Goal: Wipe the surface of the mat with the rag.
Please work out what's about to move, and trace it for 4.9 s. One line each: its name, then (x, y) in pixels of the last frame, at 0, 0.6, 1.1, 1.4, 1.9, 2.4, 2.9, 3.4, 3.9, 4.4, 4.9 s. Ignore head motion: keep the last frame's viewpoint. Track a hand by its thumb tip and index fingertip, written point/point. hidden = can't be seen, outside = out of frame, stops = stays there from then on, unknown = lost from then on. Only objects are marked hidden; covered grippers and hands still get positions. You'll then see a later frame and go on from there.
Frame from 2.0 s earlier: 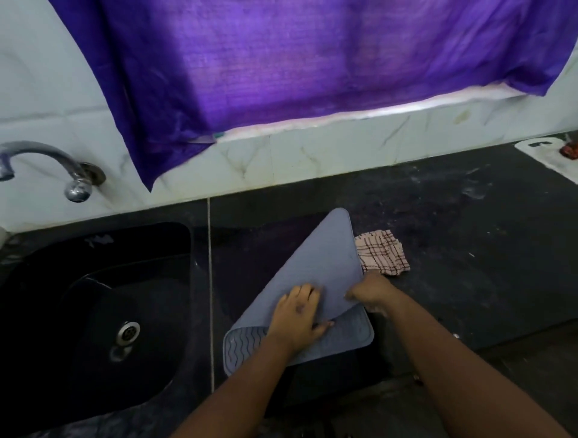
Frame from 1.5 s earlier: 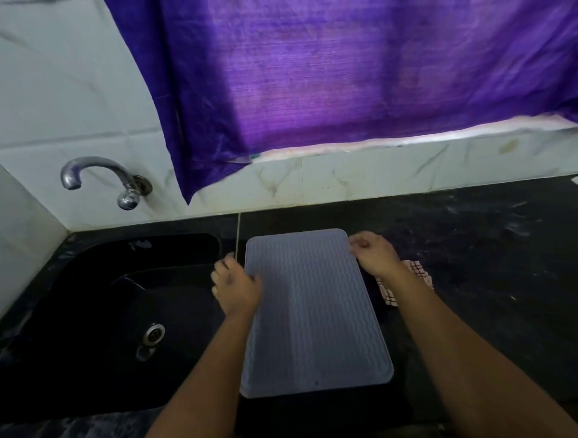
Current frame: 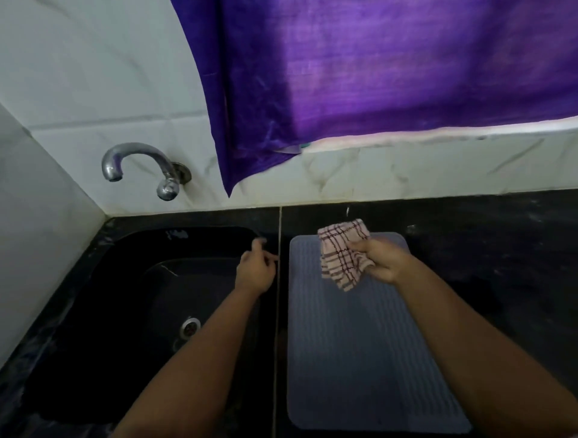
checkered rag: (343, 254) (306, 242) (303, 238) (299, 308) (305, 303) (303, 291) (309, 288) (302, 349) (295, 409) (297, 390) (305, 387)
left hand: (269, 262)/(267, 242) (287, 241)/(288, 220) (280, 242)/(293, 212) (293, 246)/(301, 223) (295, 250)/(300, 233) (300, 263)/(300, 234) (299, 262)/(294, 260) (308, 280)/(298, 260) (316, 293)/(305, 280) (310, 322)/(301, 275) (308, 344)/(305, 304)
right hand: (347, 247)/(340, 238) (303, 258)/(298, 239) (300, 253)/(300, 234) (298, 309)/(301, 305) (299, 320)/(301, 296) (295, 307)/(298, 287) (302, 307)/(304, 285) (299, 343)/(296, 343) (293, 431)/(299, 406) (299, 406)/(294, 363) (310, 417)/(300, 374)

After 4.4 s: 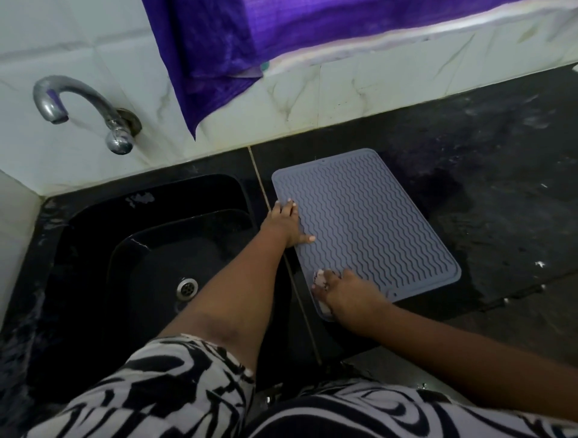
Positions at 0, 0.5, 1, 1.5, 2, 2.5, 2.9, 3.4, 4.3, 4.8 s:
checkered rag: (322, 291) (329, 285) (352, 289) (323, 192) (290, 175) (289, 175) (318, 227) (303, 204) (320, 236) (336, 274)
left hand: (314, 238)/(292, 201) (319, 255)/(305, 225) (320, 261)/(301, 232) (304, 217)/(287, 187) (296, 229)/(278, 173) (302, 231)/(280, 173) (298, 230)/(276, 172) (292, 234)/(275, 172) (298, 234)/(281, 172) (298, 232)/(290, 182)
right hand: (328, 303)/(313, 273) (340, 307)/(320, 279) (365, 306)/(347, 297) (330, 204)/(312, 174) (293, 182)/(294, 180) (296, 177)/(285, 166) (319, 223)/(313, 225) (304, 209)/(298, 193) (318, 233)/(317, 235) (339, 276)/(331, 272)

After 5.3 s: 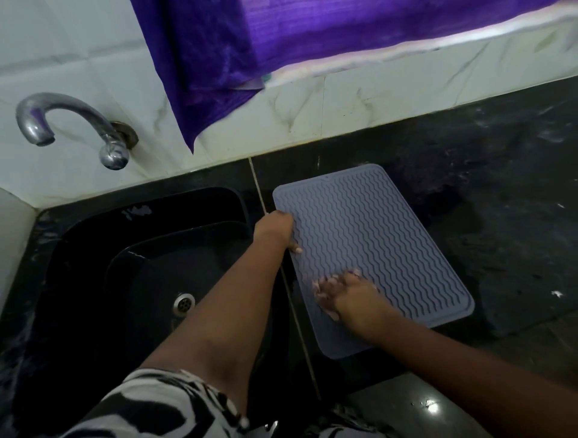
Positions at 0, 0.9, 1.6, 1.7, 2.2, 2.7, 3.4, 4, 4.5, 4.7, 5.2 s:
checkered rag: (328, 294) (372, 354) (389, 306) (381, 276) (329, 155) (322, 222) (323, 239) (326, 228) (322, 240) (336, 263) (330, 263)
left hand: (298, 252)/(286, 228) (326, 269)/(316, 234) (320, 256)/(314, 246) (313, 238)/(309, 245) (318, 240)/(295, 184) (312, 245)/(286, 186) (307, 249)/(286, 185) (306, 248)/(285, 186) (312, 223)/(309, 205) (311, 228)/(305, 207) (316, 241)/(313, 245)
right hand: (332, 306)/(319, 279) (369, 351)/(360, 347) (389, 303)/(371, 267) (381, 264)/(360, 263) (331, 158)/(325, 139) (323, 238)/(311, 222) (326, 244)/(319, 239) (320, 250)/(312, 224) (329, 249)/(313, 232) (332, 281)/(326, 258) (332, 266)/(329, 257)

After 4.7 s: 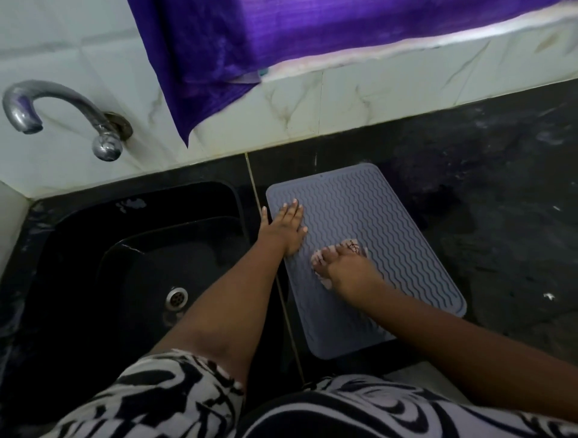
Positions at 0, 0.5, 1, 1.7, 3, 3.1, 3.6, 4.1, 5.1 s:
checkered rag: (329, 260) (322, 260) (365, 366) (414, 323) (329, 183) (313, 175) (353, 257) (332, 222) (373, 325)
left hand: (305, 225)/(299, 204) (308, 238)/(306, 242) (312, 256)/(305, 238) (335, 276)/(325, 269) (305, 195)/(295, 181) (304, 195)/(295, 180) (304, 195)/(295, 179) (315, 217)/(311, 200) (326, 234)/(318, 219)
right hand: (323, 279)/(319, 255) (323, 263)/(321, 254) (365, 375)/(359, 365) (396, 312)/(390, 321) (328, 185)/(324, 181) (318, 180)/(314, 172) (350, 268)/(342, 265) (334, 228)/(323, 208) (368, 329)/(351, 310)

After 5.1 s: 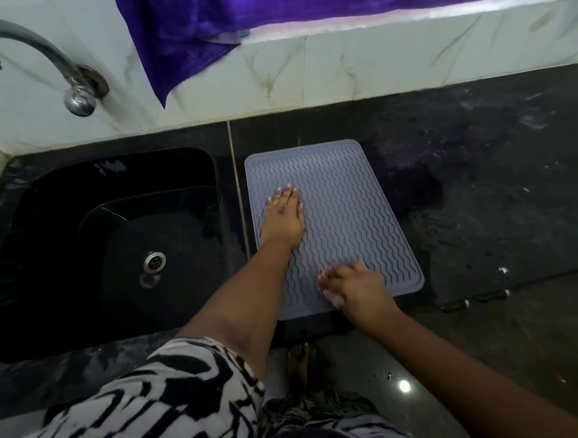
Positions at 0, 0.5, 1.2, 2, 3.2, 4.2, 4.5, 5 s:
checkered rag: (332, 288) (307, 246) (333, 255) (374, 208) (329, 206) (318, 193) (328, 230) (335, 220)
left hand: (298, 203)/(292, 188) (291, 218)/(287, 198) (315, 234)/(312, 212) (309, 198)/(303, 205) (296, 160)/(291, 144) (307, 170)/(311, 160) (303, 185)/(311, 167) (317, 192)/(314, 168)
right hand: (328, 291)/(314, 274) (305, 252)/(299, 241) (334, 265)/(323, 242) (386, 178)/(365, 191) (325, 206)/(324, 205) (319, 191)/(313, 185) (322, 228)/(319, 220) (327, 222)/(325, 217)

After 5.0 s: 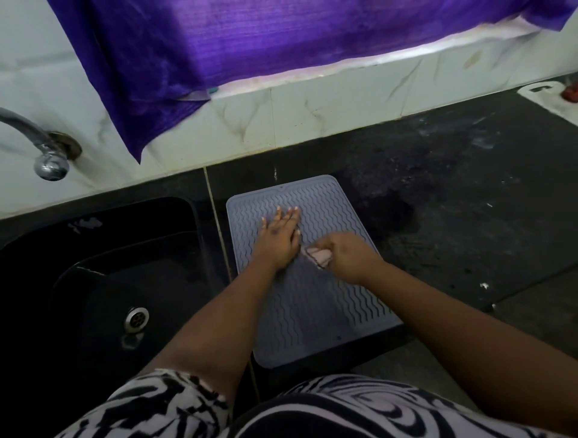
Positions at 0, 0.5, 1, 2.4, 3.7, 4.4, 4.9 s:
checkered rag: (319, 256) (340, 327) (383, 301) (309, 211) (344, 314) (357, 334) (388, 259)
left hand: (298, 229)/(293, 206) (301, 242)/(290, 222) (301, 243)/(285, 224) (291, 245)/(274, 186) (300, 233)/(297, 210) (318, 263)/(304, 241) (314, 248)/(297, 235)
right hand: (311, 260)/(309, 255) (343, 343)/(326, 312) (383, 311)/(368, 299) (303, 212)/(303, 211) (348, 319)/(336, 306) (364, 351)/(350, 324) (377, 248)/(372, 252)

